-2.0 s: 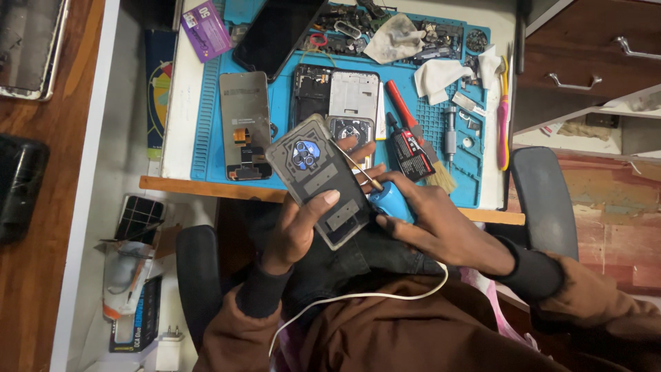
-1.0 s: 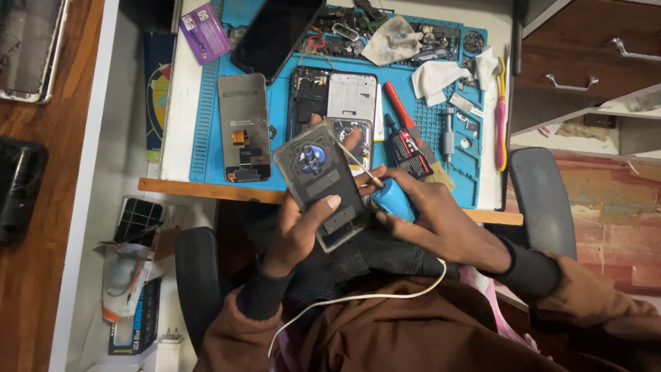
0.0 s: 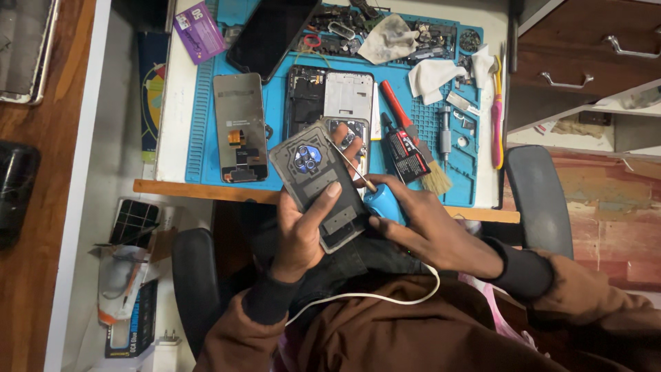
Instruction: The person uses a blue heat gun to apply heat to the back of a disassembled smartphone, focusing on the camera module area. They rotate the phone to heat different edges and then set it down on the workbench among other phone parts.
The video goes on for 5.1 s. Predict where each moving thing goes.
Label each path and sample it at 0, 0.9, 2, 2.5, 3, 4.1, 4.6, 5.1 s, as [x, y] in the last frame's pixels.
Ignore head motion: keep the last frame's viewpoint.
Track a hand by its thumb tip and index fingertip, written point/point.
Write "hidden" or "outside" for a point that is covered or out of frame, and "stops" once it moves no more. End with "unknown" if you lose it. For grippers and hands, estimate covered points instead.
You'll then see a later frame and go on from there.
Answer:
grey phone back cover with blue camera ring: [319, 187] [325, 189] [326, 196] [314, 205] [310, 204] [320, 208] [319, 205] [324, 208]
blue corded tool with thin metal tip: [385, 206] [388, 204] [412, 175] [387, 214] [384, 215] [385, 211] [390, 209] [384, 212]
left hand: [338, 187]/[326, 131] [343, 189]/[327, 131] [344, 196]/[325, 135] [307, 186]/[308, 131] [293, 179]/[305, 132] [314, 185]/[327, 138] [315, 185]/[319, 132] [318, 185]/[334, 142]
right hand: [373, 223]/[362, 180] [376, 221]/[364, 180] [393, 187]/[383, 156] [378, 233]/[359, 191] [376, 236]/[359, 196] [377, 230]/[361, 193] [378, 226]/[363, 183] [376, 231]/[360, 185]

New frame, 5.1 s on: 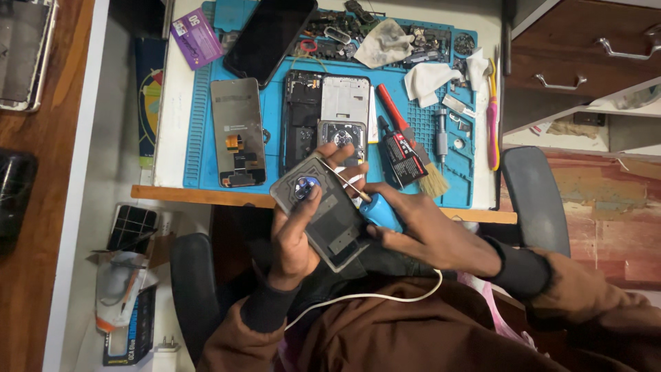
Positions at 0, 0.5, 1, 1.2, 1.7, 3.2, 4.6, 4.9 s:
grey phone back cover with blue camera ring: [322, 212] [322, 211] [323, 211] [327, 215] [324, 215] [295, 191] [250, 155] [246, 156]
blue corded tool with thin metal tip: [382, 215] [383, 214] [383, 213] [383, 213] [384, 210] [394, 214] [370, 246] [369, 251]
left hand: [317, 189]/[331, 145] [317, 189]/[332, 147] [321, 190]/[335, 149] [324, 192]/[340, 151] [320, 190]/[338, 151] [313, 180]/[335, 155] [245, 145]/[282, 160] [239, 145]/[278, 161]
right hand: [374, 234]/[358, 188] [373, 235]/[360, 189] [372, 233]/[363, 193] [372, 232]/[362, 193] [375, 229]/[365, 188] [367, 232]/[365, 191] [370, 270]/[342, 233] [368, 279]/[343, 240]

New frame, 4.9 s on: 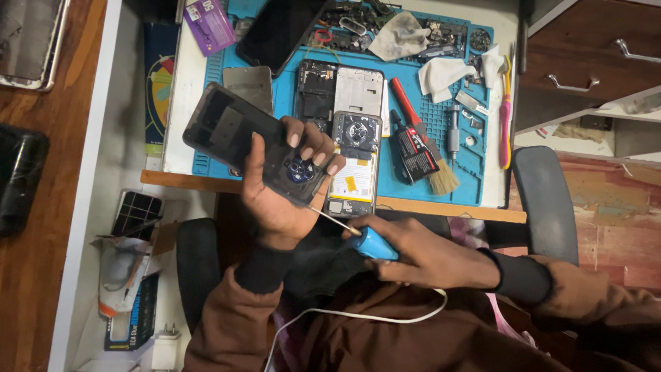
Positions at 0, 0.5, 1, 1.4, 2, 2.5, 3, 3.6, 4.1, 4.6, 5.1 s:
grey phone back cover with blue camera ring: [257, 145] [250, 149] [241, 152] [239, 161] [237, 162] [237, 163] [241, 163] [241, 163] [245, 162] stops
blue corded tool with thin metal tip: [375, 246] [376, 247] [377, 250] [375, 253] [376, 249] [379, 242] [383, 231] [392, 223] [386, 226] [387, 223] [387, 221]
left hand: [250, 133]/[289, 151] [245, 146]/[287, 160] [236, 147]/[280, 163] [232, 158]/[279, 172] [229, 160]/[277, 174] [230, 159]/[275, 172] [229, 157]/[275, 171] [226, 153]/[274, 166] [233, 156]/[282, 168] stops
right hand: [374, 273]/[349, 233] [375, 274]/[347, 236] [379, 277]/[349, 243] [376, 280]/[346, 244] [375, 276]/[348, 240] [375, 270]/[351, 229] [377, 256]/[354, 219] [388, 246]/[359, 209] [385, 247]/[355, 210] [384, 244]/[357, 207] [383, 243]/[358, 203]

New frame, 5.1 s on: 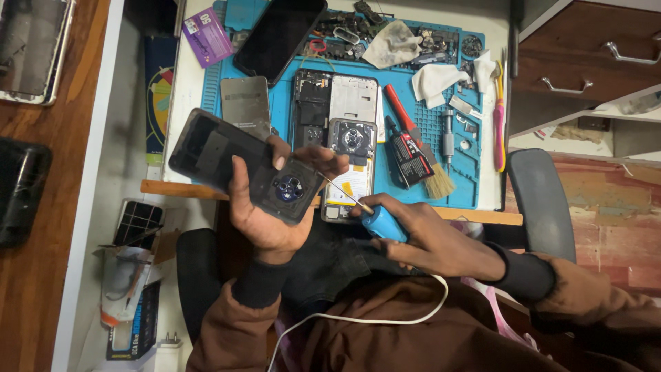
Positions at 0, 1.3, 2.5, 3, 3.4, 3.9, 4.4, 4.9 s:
grey phone back cover with blue camera ring: [245, 166] [246, 164] [258, 161] [270, 162] [268, 162] [264, 161] [261, 159] [254, 156]
left hand: [232, 161]/[281, 174] [237, 159]/[287, 173] [249, 154]/[307, 162] [264, 154]/[329, 156] [261, 153]/[330, 151] [255, 151]/[323, 147] [249, 148]/[321, 150] [242, 146]/[309, 149]

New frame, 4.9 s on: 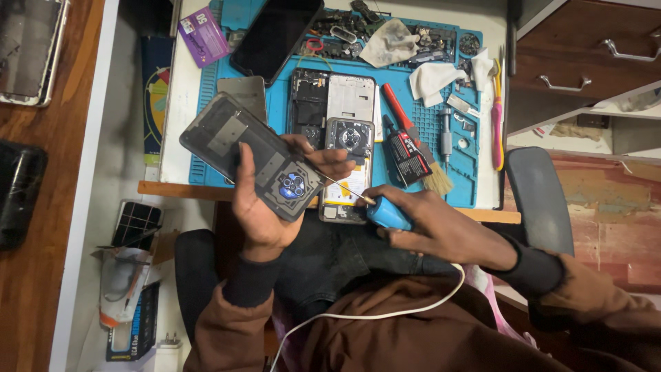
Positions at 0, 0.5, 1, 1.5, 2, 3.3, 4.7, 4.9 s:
grey phone back cover with blue camera ring: [252, 156] [264, 159] [260, 158] [261, 158] [273, 159] [281, 163] [292, 166] [292, 166]
left hand: [240, 146]/[307, 148] [252, 149]/[325, 158] [249, 149]/[320, 151] [248, 146]/[324, 154] [261, 147]/[338, 162] [280, 150]/[345, 147] [305, 161]/[333, 133] [304, 162]/[331, 138]
right hand: [383, 238]/[360, 200] [388, 237]/[367, 196] [389, 237]/[367, 197] [390, 237]/[369, 197] [394, 235]/[369, 193] [385, 232]/[368, 189] [381, 234]/[364, 192] [377, 233]/[362, 192]

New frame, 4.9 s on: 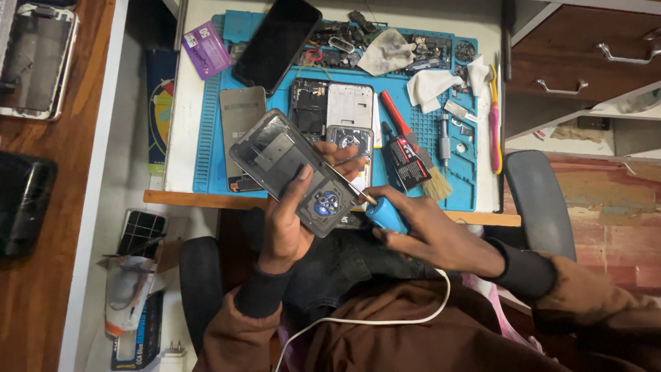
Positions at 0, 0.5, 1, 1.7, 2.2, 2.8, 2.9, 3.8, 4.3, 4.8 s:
left hand: [306, 169]/[332, 145] [309, 170]/[338, 147] [296, 165]/[322, 132] [292, 165]/[320, 140] [296, 167]/[326, 145] [297, 169]/[322, 131] [298, 169]/[323, 131] [294, 169]/[318, 146] stops

